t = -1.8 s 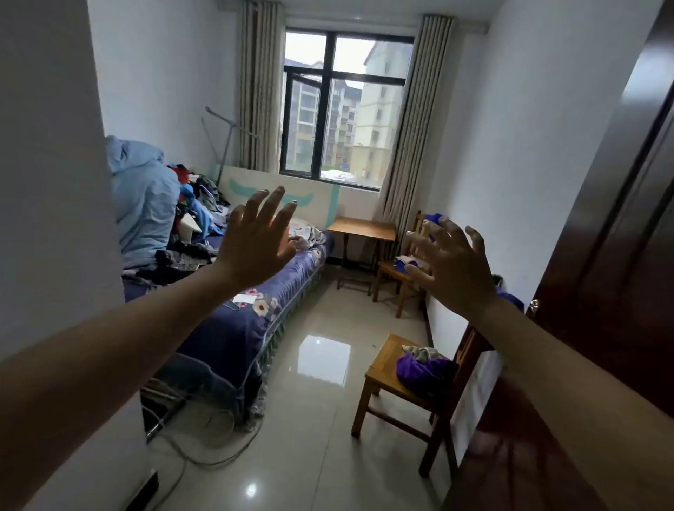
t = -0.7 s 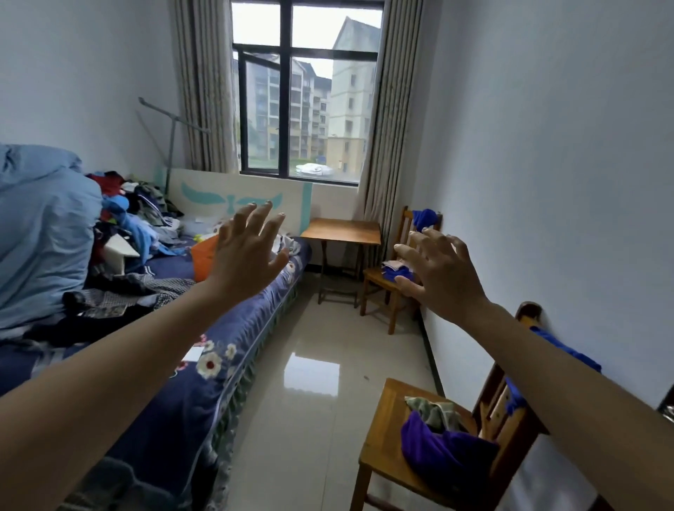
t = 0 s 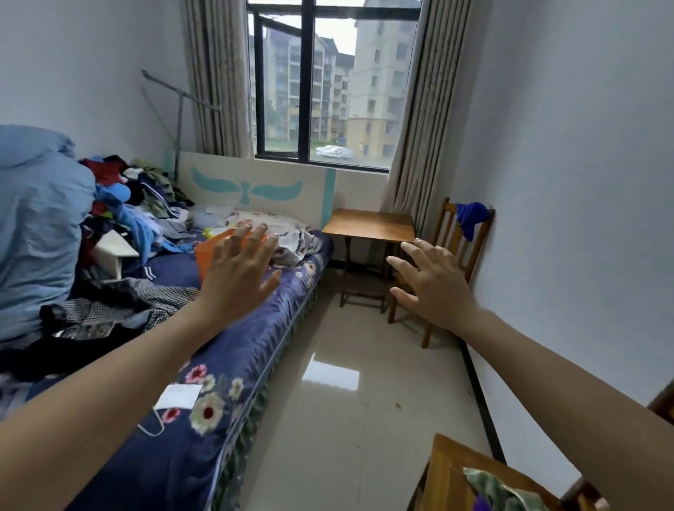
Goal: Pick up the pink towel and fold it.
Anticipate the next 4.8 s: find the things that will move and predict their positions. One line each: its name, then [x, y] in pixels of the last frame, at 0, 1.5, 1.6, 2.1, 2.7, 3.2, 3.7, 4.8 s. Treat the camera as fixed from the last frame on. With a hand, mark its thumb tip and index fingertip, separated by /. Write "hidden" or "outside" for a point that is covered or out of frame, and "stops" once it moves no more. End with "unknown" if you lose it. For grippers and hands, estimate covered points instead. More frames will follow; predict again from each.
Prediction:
left hand: [278, 275]/[271, 246] [339, 206]/[337, 203] [346, 209]/[345, 208] [386, 210]/[387, 202] [398, 226]/[396, 222] [411, 233]/[410, 231] [420, 244]/[417, 244] [423, 269]/[421, 274]
right hand: [396, 293]/[397, 260] [386, 228]/[386, 215] [390, 232]/[390, 219] [415, 231]/[417, 219] [424, 245]/[428, 237] [436, 249]/[440, 244] [446, 245]/[446, 244] [435, 274]/[432, 273]

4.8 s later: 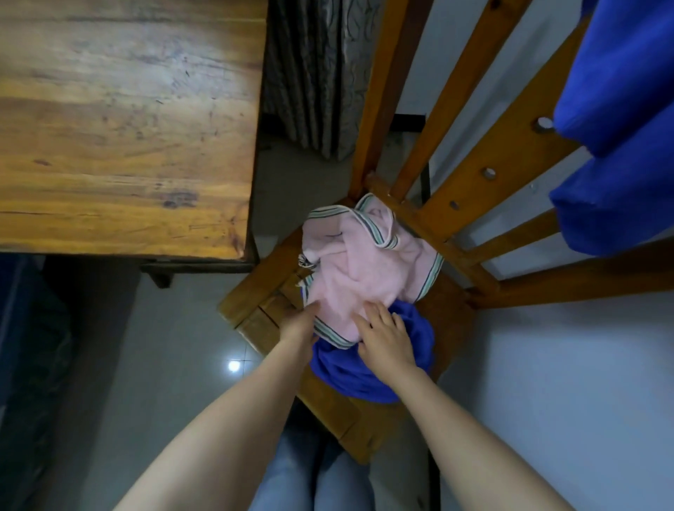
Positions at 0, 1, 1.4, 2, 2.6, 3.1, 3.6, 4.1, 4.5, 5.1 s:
pink towel with striped edges: [363, 269] [314, 353] [214, 230] hidden hidden [49, 468] [20, 336] hidden hidden hidden
left hand: [320, 303]/[315, 312] [230, 314]/[265, 275] unknown
right hand: [363, 337]/[353, 308] [308, 263]/[294, 267] unknown

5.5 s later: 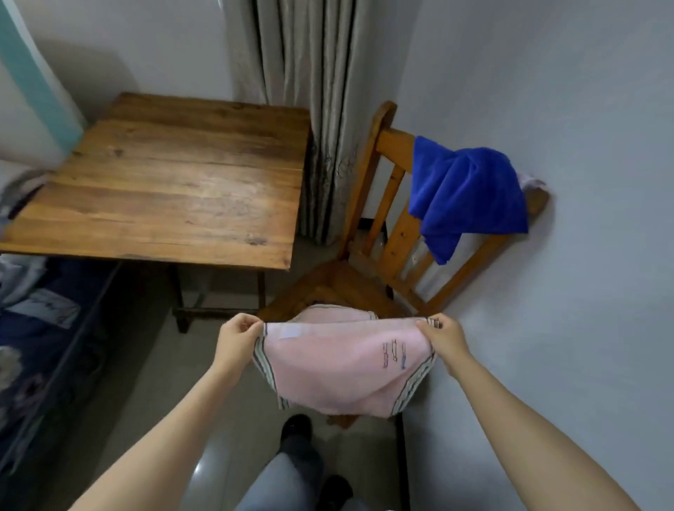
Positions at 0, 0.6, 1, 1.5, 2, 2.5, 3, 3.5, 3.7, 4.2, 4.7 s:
pink towel with striped edges: [343, 361] [330, 350] [333, 358] [333, 345] [332, 346] [334, 351] [335, 351] [334, 344] [335, 340] [335, 293] [327, 255]
left hand: [260, 324]/[265, 326] [272, 331]/[273, 330] [282, 328]/[276, 325] [272, 310]/[274, 309] [267, 326]/[268, 318] [276, 314]/[275, 312] [290, 313]/[285, 311] [275, 309]/[277, 312] [267, 317]/[272, 313] [243, 294]/[252, 286] [249, 245]/[246, 236]
right hand: [419, 321]/[422, 326] [372, 328]/[374, 331] [369, 317]/[377, 311] [382, 298]/[384, 291] [366, 320]/[369, 323] [378, 310]/[377, 314] [366, 309]/[365, 305] [381, 299]/[379, 302] [386, 306]/[383, 307] [406, 278]/[408, 274] [404, 222]/[404, 224]

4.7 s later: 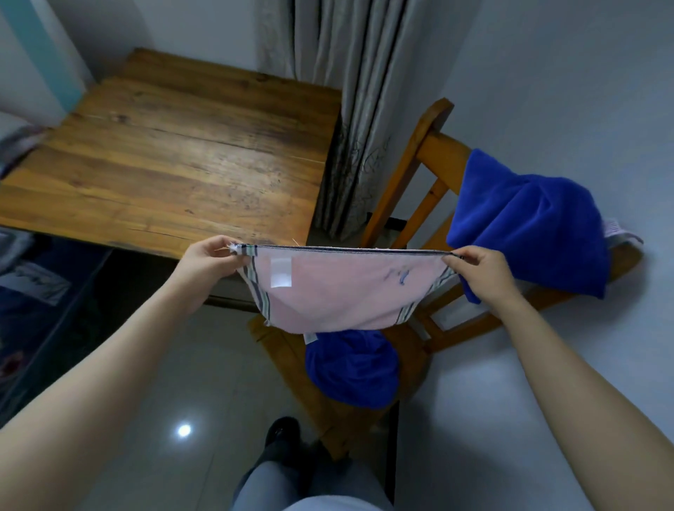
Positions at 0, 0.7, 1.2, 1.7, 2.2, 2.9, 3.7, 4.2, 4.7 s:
pink towel with striped edges: [342, 287] [342, 367] [342, 368] [344, 368] [347, 372] [345, 369] [345, 369] [345, 356] [345, 359]
left hand: [249, 263]/[246, 254] [268, 397]/[272, 387] [277, 385]/[278, 382] [277, 367]/[281, 360] [288, 339]/[289, 343] [293, 372]/[296, 359] [286, 366]/[287, 366] [280, 349]/[277, 339] [289, 338]/[274, 329]
right hand: [442, 257]/[441, 259] [414, 378]/[414, 381] [397, 365]/[399, 367] [402, 362]/[404, 357] [399, 338]/[399, 330] [394, 366]/[395, 355] [404, 372]/[402, 368] [411, 349]/[408, 345] [403, 332]/[413, 324]

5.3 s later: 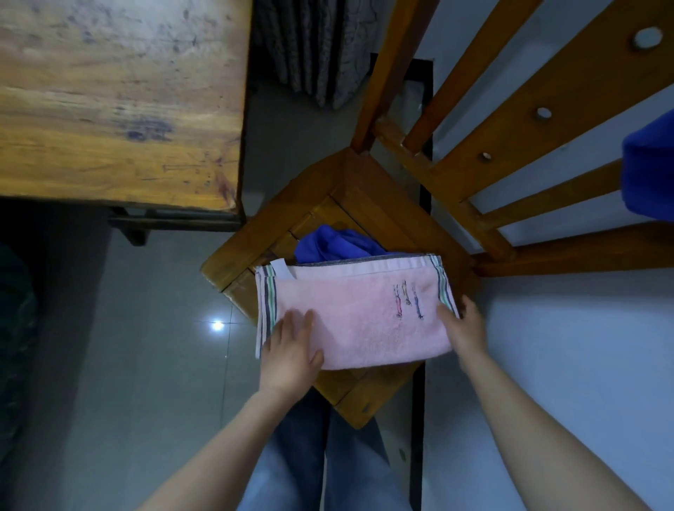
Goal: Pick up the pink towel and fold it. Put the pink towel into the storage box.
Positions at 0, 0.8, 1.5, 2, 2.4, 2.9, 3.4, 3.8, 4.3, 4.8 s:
pink towel with striped edges: [353, 313] [324, 315] [299, 317] [306, 315] [304, 316] [304, 312] [315, 320] [437, 211] hidden hidden
left hand: [321, 343]/[306, 303] [263, 343]/[267, 334] [258, 315]/[248, 297] [294, 324]/[278, 286] [266, 339]/[275, 301] [284, 362]/[295, 327] [264, 376]/[285, 340] [299, 286]/[346, 225] unknown
right hand: [438, 301]/[463, 293] [340, 343]/[351, 345] [302, 338]/[301, 328] [312, 324]/[309, 285] [321, 343]/[310, 312] [332, 343]/[323, 337] [353, 353]/[341, 347] [641, 349]/[542, 279] unknown

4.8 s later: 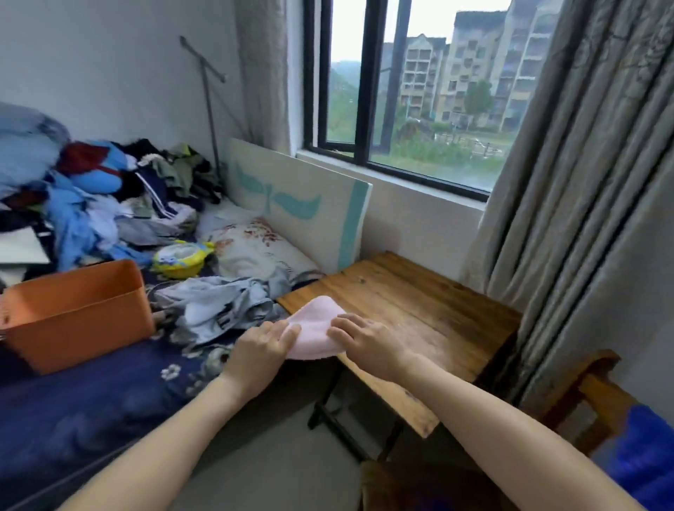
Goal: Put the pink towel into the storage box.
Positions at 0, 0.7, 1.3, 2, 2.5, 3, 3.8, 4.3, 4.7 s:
pink towel with striped edges: [314, 329] outside outside outside [7, 263] [61, 289] [65, 338] [58, 332] [58, 332]
left hand: [280, 343]/[293, 324] outside outside outside outside [23, 306]/[33, 296] [53, 351]/[66, 341] [45, 328]/[51, 326] [15, 276]/[22, 273]
right hand: [343, 339]/[335, 334] [29, 410]/outside [37, 327]/[10, 323] outside [34, 254]/[24, 251] [85, 287]/[79, 286] [94, 338]/[85, 331] [85, 318]/[83, 314] [80, 266]/[74, 256]

